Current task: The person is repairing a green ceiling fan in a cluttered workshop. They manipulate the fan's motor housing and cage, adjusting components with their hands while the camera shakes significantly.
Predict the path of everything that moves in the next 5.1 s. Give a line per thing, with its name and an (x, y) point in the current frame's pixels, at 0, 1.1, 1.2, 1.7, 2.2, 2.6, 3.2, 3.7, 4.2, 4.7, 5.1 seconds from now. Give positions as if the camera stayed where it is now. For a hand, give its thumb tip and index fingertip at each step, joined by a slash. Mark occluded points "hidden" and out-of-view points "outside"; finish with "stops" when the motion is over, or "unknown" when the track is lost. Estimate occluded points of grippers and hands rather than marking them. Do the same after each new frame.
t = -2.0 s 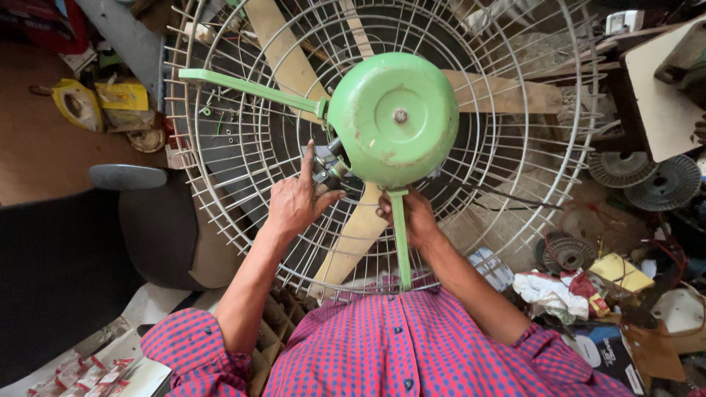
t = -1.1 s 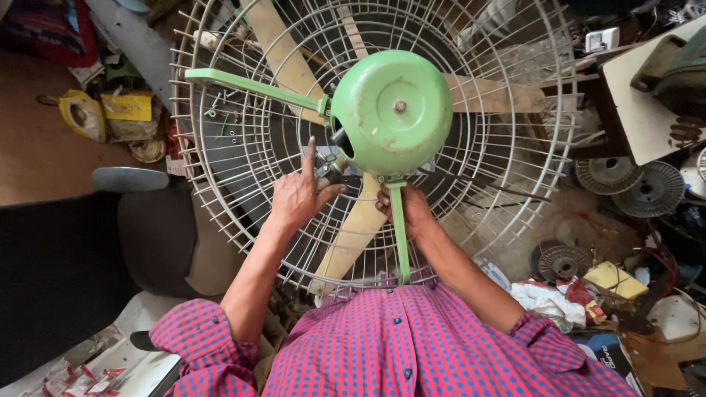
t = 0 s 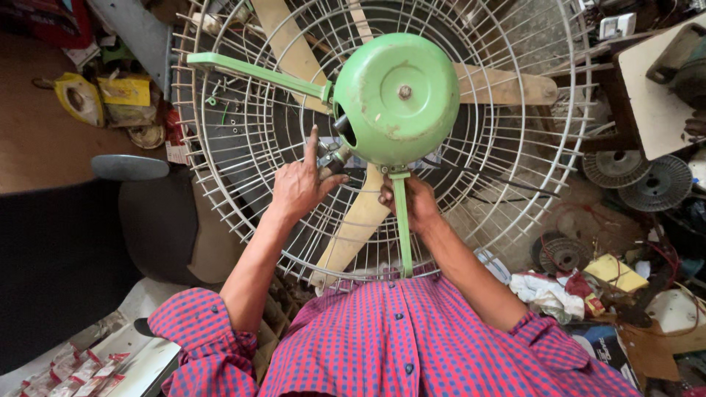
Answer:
green fan with wire cage: (390, 110) (387, 111) (386, 109) (382, 105) (385, 100) (386, 98) (389, 103) (384, 107) (378, 103) stops
left hand: (347, 180)/(309, 125) (343, 183)/(305, 130) (340, 180)/(304, 130) (339, 172)/(307, 122) (335, 178)/(302, 128) (334, 175)/(304, 124) (338, 172)/(309, 123) (318, 170)/(294, 140) (280, 218)/(269, 203) (267, 266)/(264, 258) (230, 237)/(235, 236)
right hand: (403, 173)/(393, 176) (399, 177)/(391, 169) (398, 179)/(392, 171) (478, 121)/(466, 121) (442, 23)/(417, 31) (448, 48)/(436, 47) (455, 47)/(438, 44) (458, 84)/(457, 73) (359, 199)/(357, 179) (343, 257)/(337, 241) (301, 266)/(298, 250)

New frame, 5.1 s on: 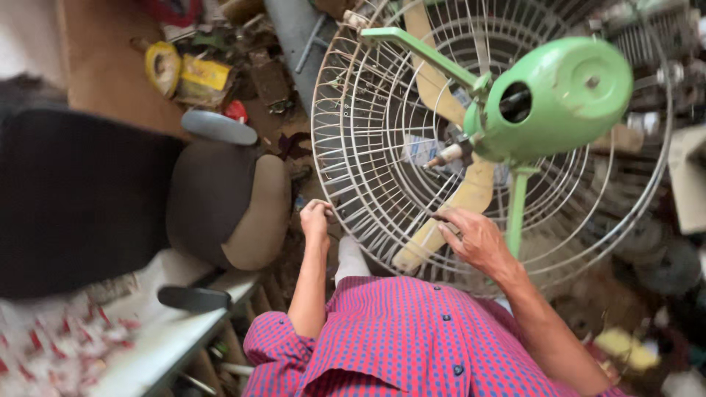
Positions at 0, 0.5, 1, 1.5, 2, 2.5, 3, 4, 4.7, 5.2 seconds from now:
green fan with wire cage: (516, 116) (516, 116) (516, 116) (516, 116) (516, 116) (516, 116) (516, 116) (516, 116) (522, 126) (525, 129)
left hand: (322, 207)/(329, 206) (318, 193)/(328, 197) (288, 200)/(295, 205) (273, 214)/(282, 217) (270, 217)/(277, 221) (266, 241)/(276, 242) (289, 218)/(297, 223) (512, 206)/(499, 185) (535, 199)/(527, 191) (534, 202)/(532, 195)
right hand: (441, 230)/(438, 217) (458, 199)/(471, 183) (458, 166)/(467, 171) (447, 163)/(447, 153) (436, 156)/(437, 151) (426, 156)/(428, 150) (456, 161)/(459, 158) (558, 210)/(562, 198) (524, 187)/(519, 182) (521, 189)/(518, 187)

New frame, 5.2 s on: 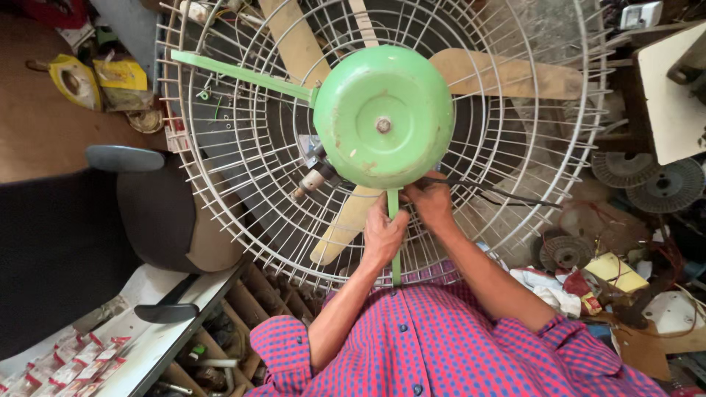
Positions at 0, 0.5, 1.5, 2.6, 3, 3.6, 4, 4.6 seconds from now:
left hand: (402, 212)/(403, 199) (403, 206)/(400, 199) (276, 56)/(299, 57) (342, 171)/(316, 159) (338, 173)/(309, 173) (338, 170)/(311, 170) stops

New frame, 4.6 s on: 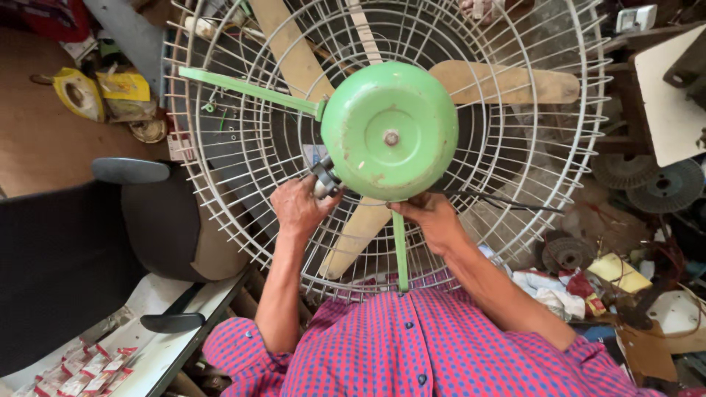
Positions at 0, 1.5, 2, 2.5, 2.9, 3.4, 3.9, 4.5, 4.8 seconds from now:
green fan with wire cage: (388, 133) (360, 131) (360, 131) (360, 131) (360, 129) (359, 138) (370, 132) (383, 131) (378, 128)
left hand: (344, 191)/(316, 188) (326, 239)/(364, 233) (316, 254)/(334, 227) (359, 196)/(350, 171) (364, 191)/(353, 168) (343, 178)/(360, 178) (356, 176)/(372, 175) (353, 176)/(379, 176) (349, 173)/(372, 173)
right hand: (396, 206)/(395, 197) (374, 271)/(371, 253) (350, 266)/(348, 253) (377, 204)/(381, 194) (375, 187)/(383, 183) (373, 198)/(383, 193) (384, 201)/(393, 198) (390, 187)/(402, 185) (392, 179)/(410, 180)

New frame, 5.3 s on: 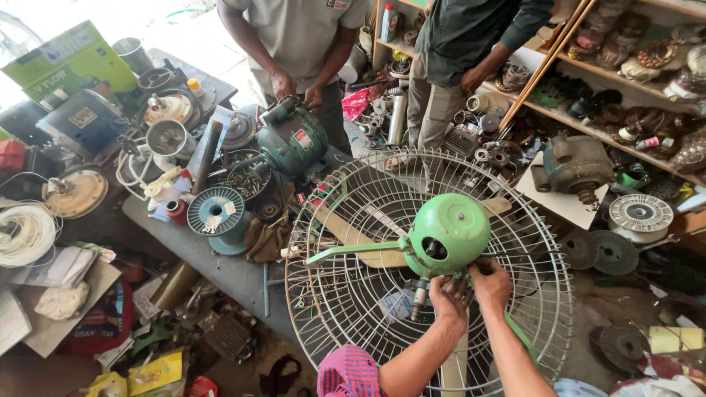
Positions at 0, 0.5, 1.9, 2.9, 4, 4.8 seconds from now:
right hand: (472, 264)/(478, 260) (471, 268)/(477, 263) (471, 269)/(479, 265) (471, 265)/(480, 263) (497, 273)/(495, 265) (495, 277)/(492, 266)

